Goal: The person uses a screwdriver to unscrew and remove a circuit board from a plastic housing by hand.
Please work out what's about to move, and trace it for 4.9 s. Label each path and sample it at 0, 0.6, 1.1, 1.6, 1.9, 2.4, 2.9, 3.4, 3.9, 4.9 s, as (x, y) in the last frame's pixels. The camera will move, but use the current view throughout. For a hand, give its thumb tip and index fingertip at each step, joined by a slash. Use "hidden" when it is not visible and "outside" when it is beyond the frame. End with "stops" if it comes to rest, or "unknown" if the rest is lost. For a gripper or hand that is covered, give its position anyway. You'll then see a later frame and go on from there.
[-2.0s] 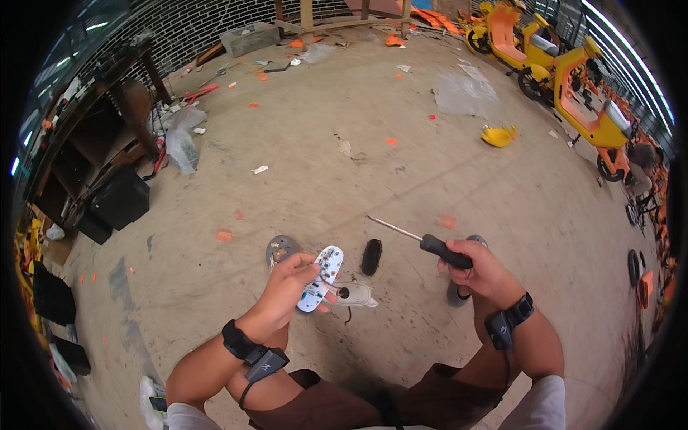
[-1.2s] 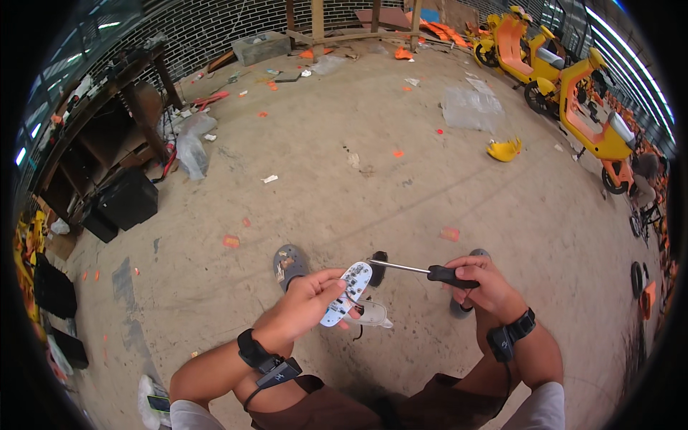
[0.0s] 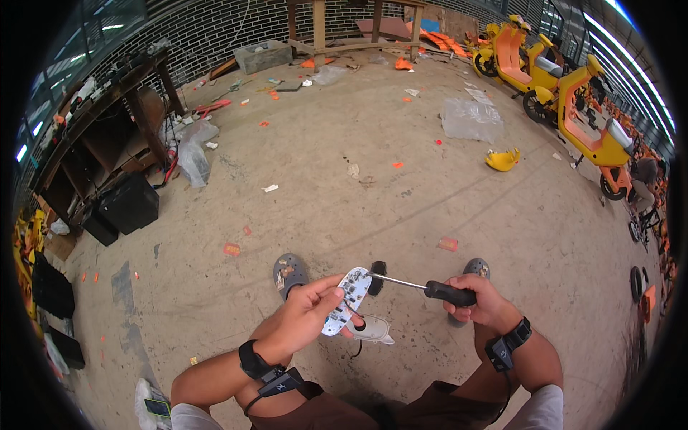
white oval circuit board with wired plastic housing: (347, 301) (345, 296) (328, 236) (326, 219) (326, 223) (322, 228) (321, 230) (318, 231) (327, 240) (330, 253)
black and red screwdriver: (429, 289) (424, 283) (416, 226) (416, 211) (416, 212) (412, 214) (410, 214) (409, 213) (420, 184) (428, 195)
left hand: (341, 291)/(356, 279) (340, 283)/(356, 274) (323, 220)/(341, 211) (321, 202)/(339, 191) (320, 205)/(337, 196) (316, 211)/(333, 201) (313, 214)/(332, 205) (312, 215)/(329, 205) (320, 224)/(336, 214) (326, 238)/(343, 230)
right hand: (455, 280)/(440, 294) (451, 276)/(436, 290) (444, 220)/(430, 235) (446, 203)/(436, 219) (446, 204)/(433, 217) (442, 208)/(429, 217) (442, 208)/(426, 218) (439, 207)/(424, 216) (458, 190)/(447, 184) (485, 178)/(490, 125)

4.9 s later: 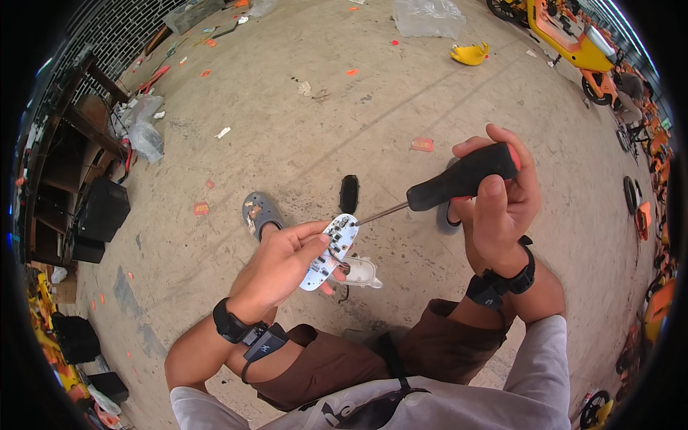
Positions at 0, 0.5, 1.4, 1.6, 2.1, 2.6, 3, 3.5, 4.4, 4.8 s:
white oval circuit board with wired plastic housing: (330, 253) (330, 253) (315, 195) (317, 203) (326, 230) (325, 233) (323, 235) (323, 235) (324, 239) (326, 240)
black and red screwdriver: (428, 195) (426, 193) (419, 137) (417, 144) (415, 168) (414, 184) (408, 180) (407, 177) (403, 182) (401, 186)
left hand: (326, 238)/(342, 230) (326, 239)/(342, 232) (313, 178)/(330, 171) (316, 186)/(332, 179) (326, 214)/(339, 207) unknown
right hand: (485, 177)/(490, 125) (481, 177)/(484, 125) (488, 130)/(519, 69) (507, 153)/(516, 97) (481, 162)/(488, 121) (482, 176)/(487, 140) (485, 175)/(477, 131) (483, 172)/(480, 128) (459, 176)/(468, 131) (445, 189)/(461, 136)

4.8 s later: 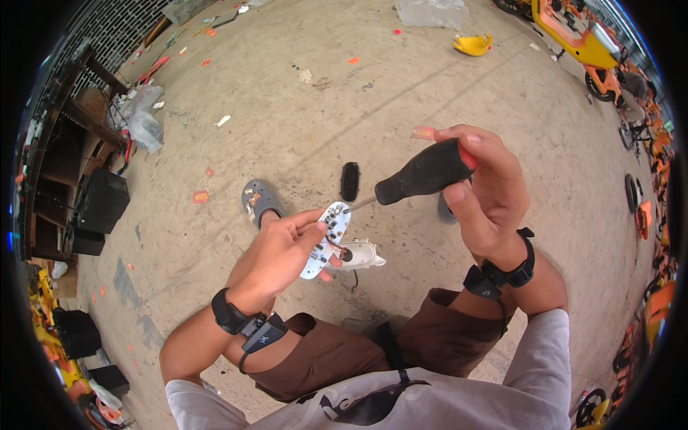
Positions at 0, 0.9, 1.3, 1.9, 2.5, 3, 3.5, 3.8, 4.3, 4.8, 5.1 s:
white oval circuit board with wired plastic housing: (327, 240) (323, 237) (324, 239) (320, 235) (310, 233) (324, 235) (333, 251) (332, 261) (319, 279) (319, 298) (319, 299)
black and red screwdriver: (401, 186) (399, 180) (398, 181) (391, 178) (387, 168) (436, 160) (411, 209) (398, 247) (428, 231) (419, 253) (420, 251)
left hand: (325, 228)/(337, 219) (319, 223)/(332, 213) (322, 224)/(333, 215) (319, 221)/(330, 212) (306, 218)/(319, 210) (316, 220)/(329, 210) (328, 233)/(344, 231) (328, 244)/(341, 241) (311, 260)/(330, 262) (308, 281)/(325, 277) (308, 282)/(326, 279)
right hand: (445, 189)/(461, 136) (443, 183)/(461, 127) (442, 180)/(460, 127) (429, 183)/(446, 129) (436, 159)/(458, 118) (483, 153)/(490, 134) (419, 192)/(424, 187) (402, 242)/(411, 237) (428, 236)/(435, 241) (423, 258)/(425, 261) (423, 256)/(425, 259)

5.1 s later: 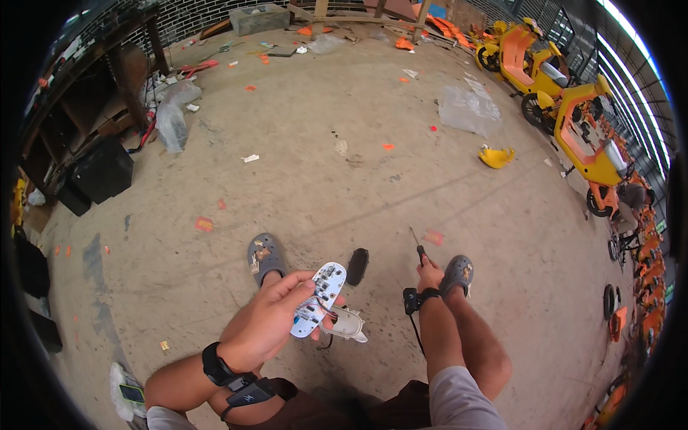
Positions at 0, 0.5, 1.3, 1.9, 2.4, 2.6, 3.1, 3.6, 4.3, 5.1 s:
white oval circuit board with wired plastic housing: (319, 299) (320, 288) (334, 276) (329, 276) (331, 277) (332, 279) (335, 278) (332, 278) stops
black and red screwdriver: (420, 250) (417, 239) (415, 276) stops
left hand: (308, 282)/(326, 279) (314, 271)/(330, 268) (328, 260)/(345, 259) (316, 258)/(334, 254) (320, 257)/(341, 256) (322, 260)/(343, 264) (326, 259)/(347, 259) (322, 257)/(344, 259) (319, 257)/(341, 261) (336, 270)/(343, 265)
right hand: (424, 256)/(426, 259) (431, 246)/(429, 247) (456, 281)/(447, 269) (457, 285)/(450, 271) (457, 284)/(452, 268) (455, 286)/(451, 270) (459, 276)/(450, 265) (457, 278)/(449, 265) unknown

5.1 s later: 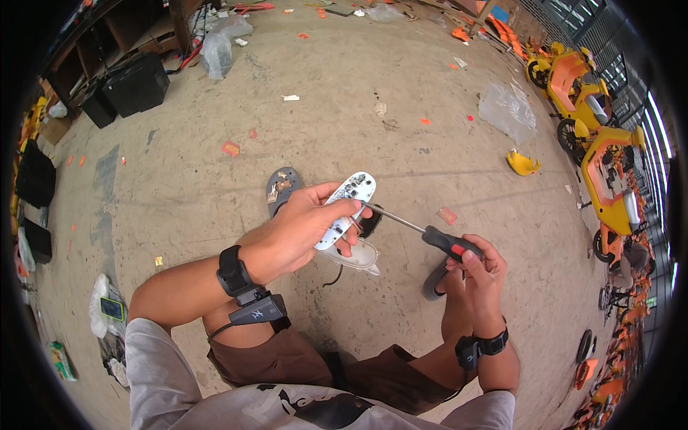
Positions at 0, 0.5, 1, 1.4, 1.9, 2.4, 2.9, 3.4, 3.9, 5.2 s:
white oval circuit board with wired plastic housing: (346, 211) (344, 211) (327, 210) (310, 199) (322, 206) (325, 210) (355, 230) (360, 235) (360, 235) (359, 221)
black and red screwdriver: (429, 234) (428, 236) (451, 290) (453, 324) (440, 341) (419, 334) (473, 259) (454, 261) (452, 261) (442, 247)
left hand: (357, 202)/(363, 201) (356, 205)/(361, 202) (338, 203)/(339, 200) (320, 191)/(319, 189) (330, 198)/(327, 197) (335, 203)/(336, 196) (363, 207)/(372, 221) (368, 211)/(378, 223) (369, 212)/(378, 222) (359, 227)/(365, 186)
right hand: (466, 251)/(464, 237) (466, 251)/(464, 235) (468, 321)/(512, 294) (462, 363)/(471, 367) (445, 388)/(446, 367) (417, 339)/(417, 326) (503, 274)/(533, 248) (480, 289)/(522, 261) (478, 286)/(518, 263) (481, 264)/(492, 239)

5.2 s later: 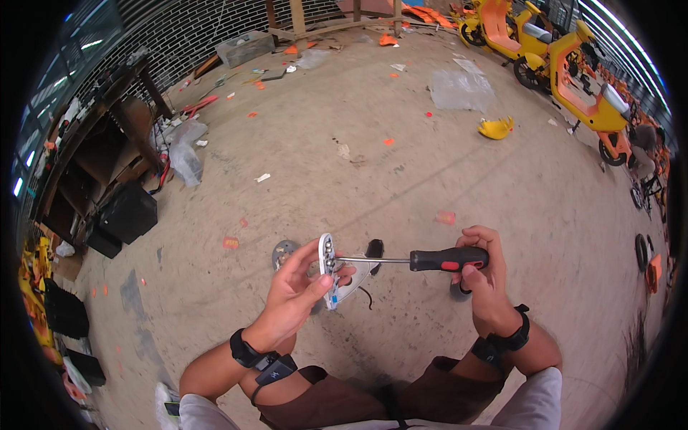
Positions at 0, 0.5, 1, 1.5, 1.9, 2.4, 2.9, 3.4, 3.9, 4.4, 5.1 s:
black and red screwdriver: (417, 260) (417, 264) (415, 266) (415, 267) (414, 269) (414, 268) (415, 271) stops
right hand: (462, 258)/(465, 230) (461, 265)/(468, 236) (454, 267)/(462, 238) (458, 269)/(466, 245) (456, 273)/(464, 252) (453, 271)/(462, 253) (454, 275)/(462, 254) (449, 281)/(459, 260) (446, 289)/(455, 266) (445, 290)/(457, 271) (443, 275)/(449, 265)

